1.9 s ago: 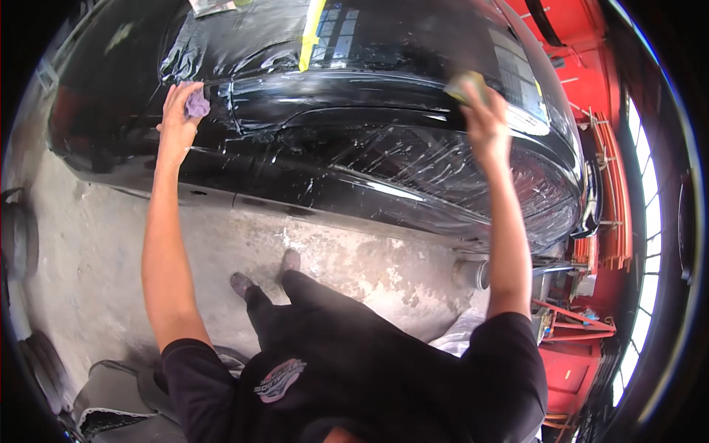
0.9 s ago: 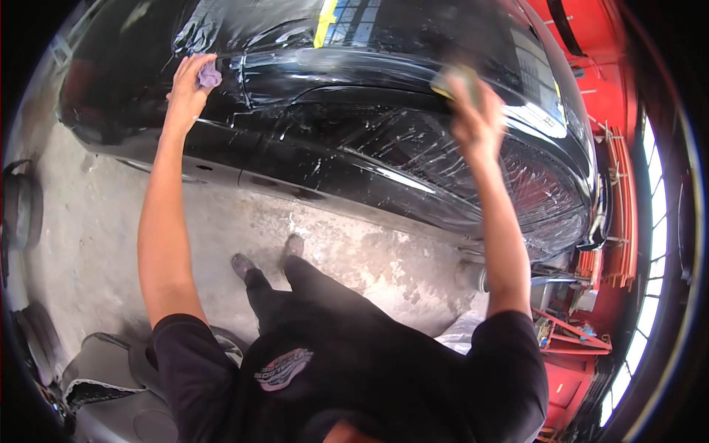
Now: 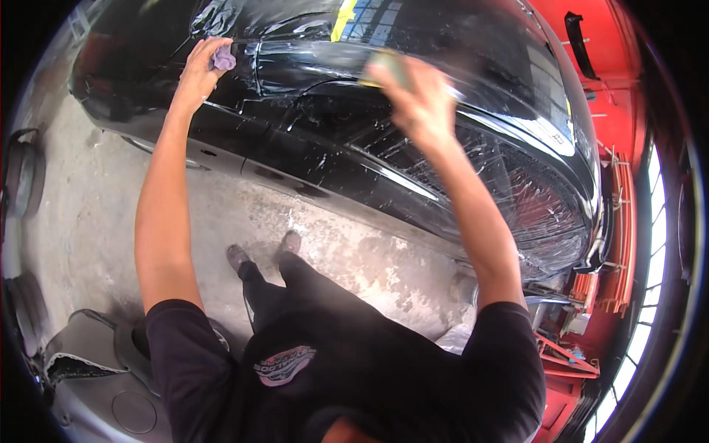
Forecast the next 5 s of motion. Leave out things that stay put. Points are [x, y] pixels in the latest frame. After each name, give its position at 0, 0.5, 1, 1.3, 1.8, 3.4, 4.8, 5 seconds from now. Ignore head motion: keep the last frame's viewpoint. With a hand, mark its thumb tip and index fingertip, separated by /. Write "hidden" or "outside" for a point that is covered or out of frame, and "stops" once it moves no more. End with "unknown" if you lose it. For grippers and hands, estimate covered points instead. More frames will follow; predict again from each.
purple cloth: [224, 59] [226, 57] [237, 53] [235, 53] [248, 54] [203, 62] [210, 56] [210, 59]
sanding block with yellow sandpaper: [392, 73] [400, 104] [418, 108] [401, 103] [355, 104] [528, 151] [556, 175] [510, 147]
left hand: [226, 63]/[230, 41] [227, 63]/[231, 40] [231, 60]/[234, 41] [227, 60]/[235, 43] [238, 61]/[244, 40] [206, 68]/[216, 44] [211, 61]/[222, 39] [209, 65]/[222, 41]
right hand: [406, 100]/[386, 70] [403, 125]/[379, 100] [421, 129]/[393, 105] [407, 124]/[374, 102] [361, 125]/[331, 103] [515, 164]/[524, 144] [545, 171]/[564, 165] [497, 147]/[521, 137]

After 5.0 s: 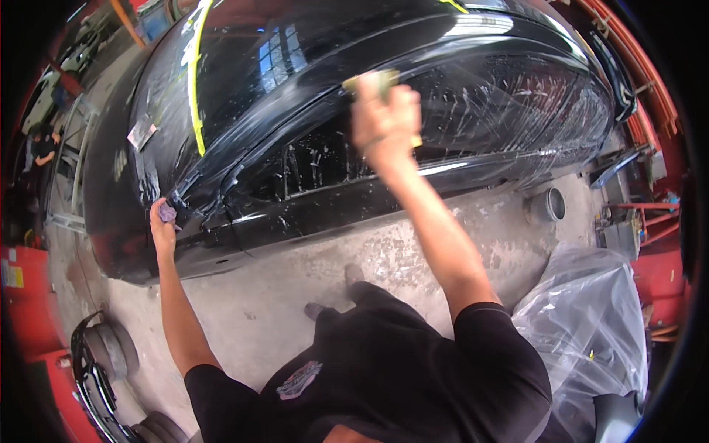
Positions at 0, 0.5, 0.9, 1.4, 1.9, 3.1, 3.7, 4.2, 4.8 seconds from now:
sanding block with yellow sandpaper: [377, 89] [337, 117] [379, 86] [334, 65] [291, 100] [435, 12] [385, 37] [356, 63] [216, 170]
right hand: [370, 100]/[370, 73] [346, 122]/[335, 100] [379, 96]/[372, 69] [346, 75]/[324, 55] [313, 104]/[287, 90] [408, 27]/[389, 8] [384, 52]/[369, 32] [359, 77]/[340, 56] [238, 175]/[206, 177]

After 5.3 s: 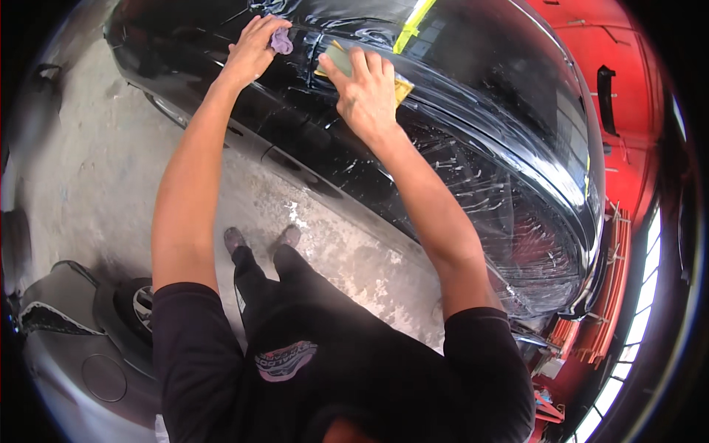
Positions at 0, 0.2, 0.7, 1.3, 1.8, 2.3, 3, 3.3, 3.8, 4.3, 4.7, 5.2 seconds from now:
purple cloth: [281, 41] [272, 44] [272, 45] [289, 42] [291, 42] [283, 42] [284, 39] [284, 39] [290, 39] [286, 41] [282, 41] [264, 43]
sanding block with yellow sandpaper: [345, 64] [464, 99] [501, 108] [391, 64] [329, 44] [348, 67] [342, 79] [332, 81] [359, 87] [347, 73] [398, 101] [395, 111]
left hand: [270, 48]/[286, 25] [262, 50]/[278, 26] [259, 51]/[278, 27] [270, 52]/[290, 25] [275, 52]/[291, 29] [272, 48]/[285, 30] [273, 44]/[284, 29] [274, 42]/[284, 29] [275, 44]/[286, 29] [264, 52]/[282, 29] [264, 48]/[286, 23] [255, 48]/[274, 24]
right hand: [356, 92]/[334, 62] [449, 112]/[441, 86] [483, 118]/[482, 91] [391, 81]/[368, 54] [351, 68]/[316, 47] [362, 88]/[324, 66] [353, 100]/[319, 81] [348, 105]/[313, 84] [362, 106]/[327, 80] [356, 100]/[329, 70] [411, 125]/[388, 97] [410, 140]/[388, 108]

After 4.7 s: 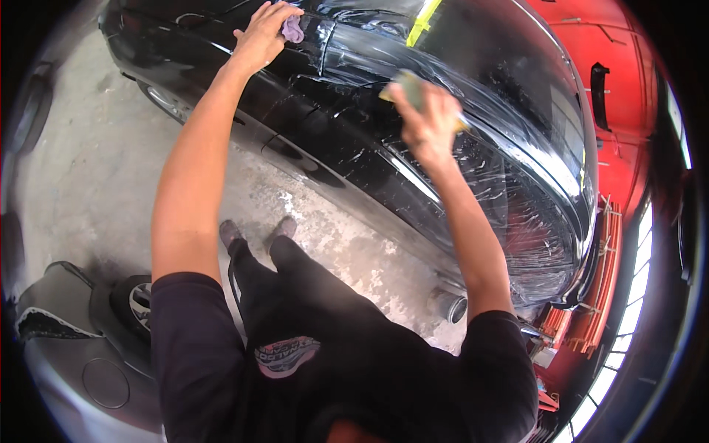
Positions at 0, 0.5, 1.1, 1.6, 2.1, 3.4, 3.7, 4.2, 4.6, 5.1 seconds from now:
purple cloth: [292, 29] [275, 30] [241, 27] [461, 69] [486, 96] [583, 218] [561, 179] [323, 35] [435, 74] [523, 124]
sanding block with yellow sandpaper: [411, 93] [407, 103] [521, 163] [548, 186] [563, 168] [433, 247] [404, 242] [392, 214] [557, 215] [575, 182]
left hand: [273, 35]/[297, 11] [265, 35]/[286, 12] [240, 33]/[265, 11] [448, 71]/[483, 63] [484, 98]/[503, 83] [581, 217]/[584, 213] [553, 183]/[566, 179] [328, 43]/[332, 20] [433, 77]/[451, 62] [520, 123]/[540, 116]
right hand: [422, 117]/[402, 89] [419, 132]/[401, 100] [514, 176]/[527, 161] [541, 192]/[556, 184] [552, 177]/[568, 168] [422, 256]/[435, 242] [397, 253]/[404, 236] [389, 229]/[396, 207] [543, 221]/[561, 215] [571, 194]/[582, 186]

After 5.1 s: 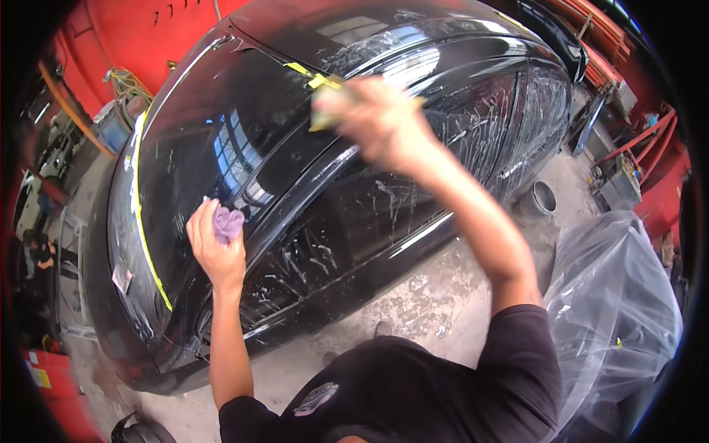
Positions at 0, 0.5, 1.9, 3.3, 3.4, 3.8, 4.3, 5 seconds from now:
purple cloth: [228, 224] [225, 225] [240, 194] [230, 199] [223, 205] [224, 205] [223, 208] [244, 192]
sanding block with yellow sandpaper: [336, 107] [423, 49] [478, 47] [460, 81] [424, 94] [435, 86] [422, 91] [413, 110]
left hand: [234, 217]/[217, 199] [232, 218]/[217, 200] [241, 197]/[233, 175] [232, 198]/[228, 180] [226, 202]/[222, 184] [227, 203]/[223, 184] [231, 204]/[224, 186] [245, 194]/[238, 177]
right hand: [360, 112]/[342, 93] [427, 74]/[403, 51] [458, 64]/[451, 43] [451, 89]/[457, 69] [423, 105]/[424, 81] [434, 98]/[436, 77] [420, 112]/[420, 85] [397, 125]/[399, 98]

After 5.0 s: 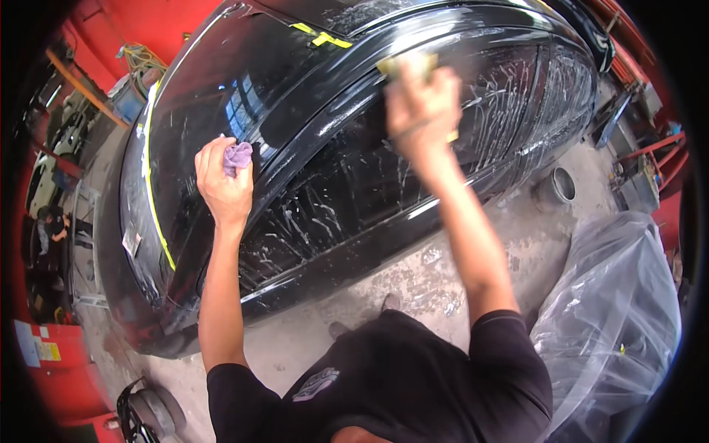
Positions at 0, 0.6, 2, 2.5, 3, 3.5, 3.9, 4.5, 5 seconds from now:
purple cloth: [237, 156] [235, 160] [225, 165] [224, 163] [383, 70] [495, 41] [286, 153] [202, 247] [188, 269]
sanding block with yellow sandpaper: [410, 70] [415, 68] [527, 37] [484, 39] [474, 264] [437, 250] [405, 257] [354, 285] [318, 307]
left hand: [239, 158]/[231, 141] [238, 161]/[228, 146] [228, 167]/[224, 149] [227, 161]/[218, 144] [376, 66]/[379, 41] [491, 46]/[495, 35] [307, 164]/[293, 141] [208, 240]/[184, 238] [191, 267]/[177, 265]
right hand: [394, 85]/[394, 57] [395, 88]/[393, 68] [503, 39]/[509, 27] [473, 59]/[481, 37] [469, 266]/[475, 255] [435, 259]/[437, 237] [404, 268]/[400, 247] [358, 298]/[347, 276] [327, 320]/[310, 302]

